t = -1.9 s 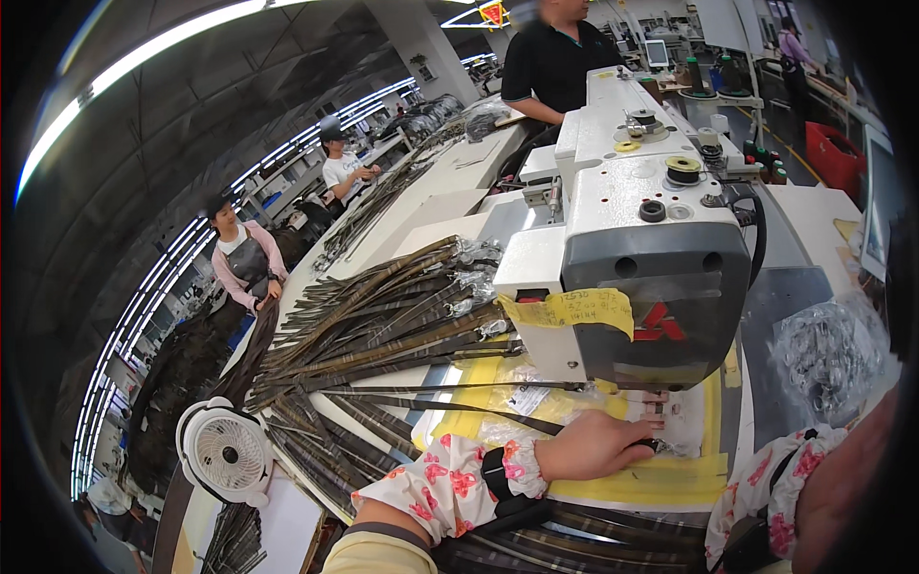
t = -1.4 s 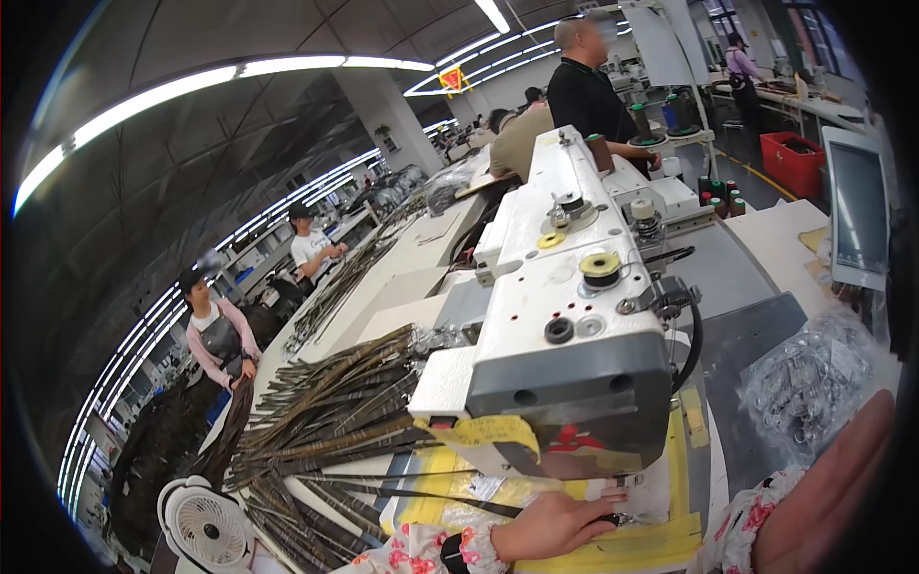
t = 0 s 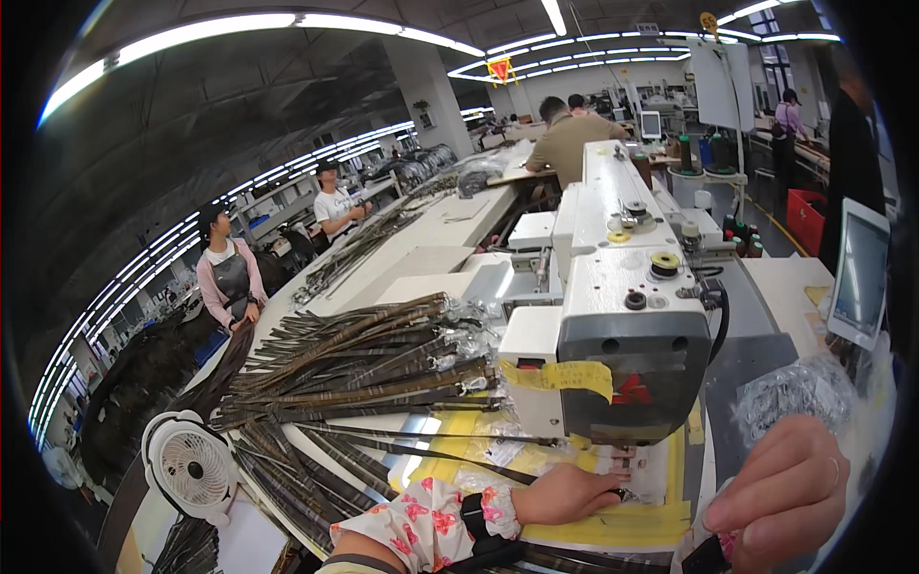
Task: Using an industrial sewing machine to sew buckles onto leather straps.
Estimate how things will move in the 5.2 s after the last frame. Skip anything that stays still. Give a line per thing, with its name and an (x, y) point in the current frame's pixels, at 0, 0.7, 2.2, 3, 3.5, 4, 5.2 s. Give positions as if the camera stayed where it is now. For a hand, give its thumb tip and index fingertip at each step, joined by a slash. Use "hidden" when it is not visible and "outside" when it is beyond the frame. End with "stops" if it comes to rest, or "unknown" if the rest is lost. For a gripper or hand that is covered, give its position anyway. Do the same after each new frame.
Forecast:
right hand: (741, 563)/(759, 541) (726, 547)/(743, 521) (622, 532)/(609, 497) (593, 546)/(614, 502) (571, 541)/(545, 512) (534, 536)/(518, 517) (534, 534)/(526, 516)

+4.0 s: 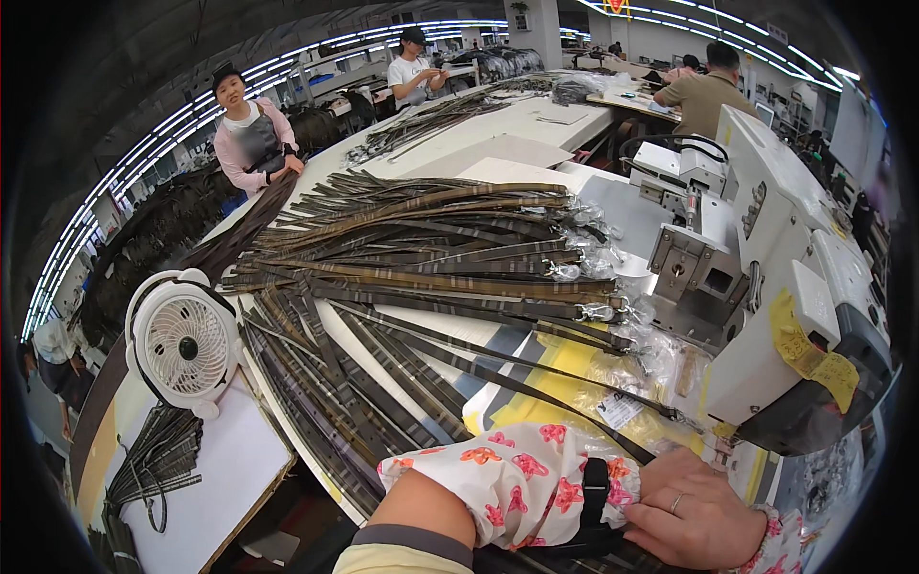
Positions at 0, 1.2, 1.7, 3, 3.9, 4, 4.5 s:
dark leather strap: (538, 393) (551, 399) (536, 399) (554, 403) (564, 410) (556, 408) (609, 415)
left hand: (689, 515)/(703, 494) (693, 517)/(707, 495) (688, 504)/(705, 484) (703, 492)/(696, 483) (707, 492)/(706, 478) (697, 483)/(700, 469) (665, 443)/(694, 450)
right hand: (636, 537)/(636, 516) (635, 533)/(639, 513) (675, 516)/(681, 506) (698, 501)/(715, 488) (708, 497)/(719, 484) (703, 489)/(713, 479) (729, 467)/(732, 455)

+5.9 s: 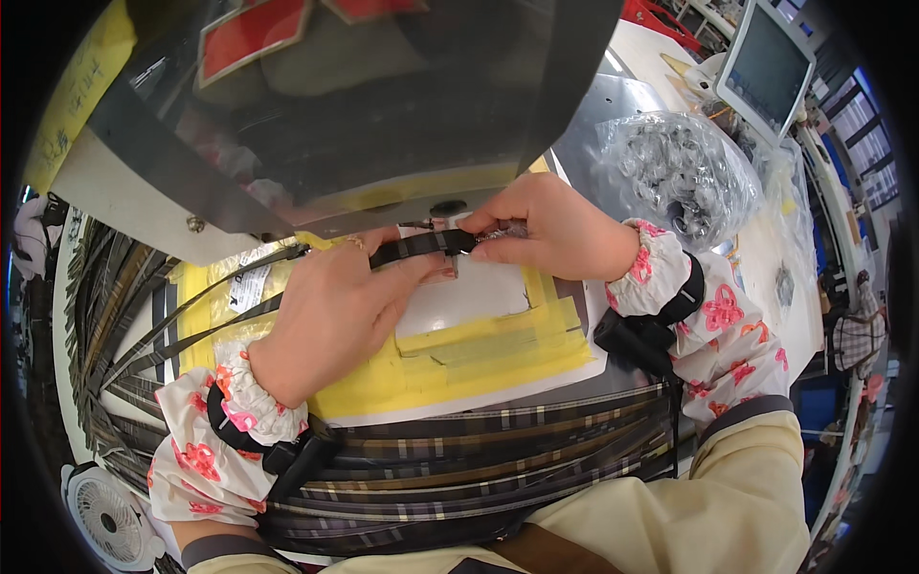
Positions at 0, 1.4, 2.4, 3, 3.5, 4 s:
dark leather strap: (258, 310) (252, 308) (229, 320) (235, 291) (221, 300) (214, 305)
silver metal snap-hook buckle: (491, 234) (478, 245) hidden (467, 219) hidden hidden
left hand: (390, 285)/(427, 257) (382, 275)/(443, 249) (375, 295)/(410, 257) (370, 265)/(408, 240) (368, 271)/(398, 246) (375, 265)/(404, 247)
right hand: (481, 257)/(467, 229) (493, 257)/(470, 244) (482, 275)/(464, 253) (489, 247)/(466, 224) (467, 258)/(457, 247) (473, 251)/(446, 228)

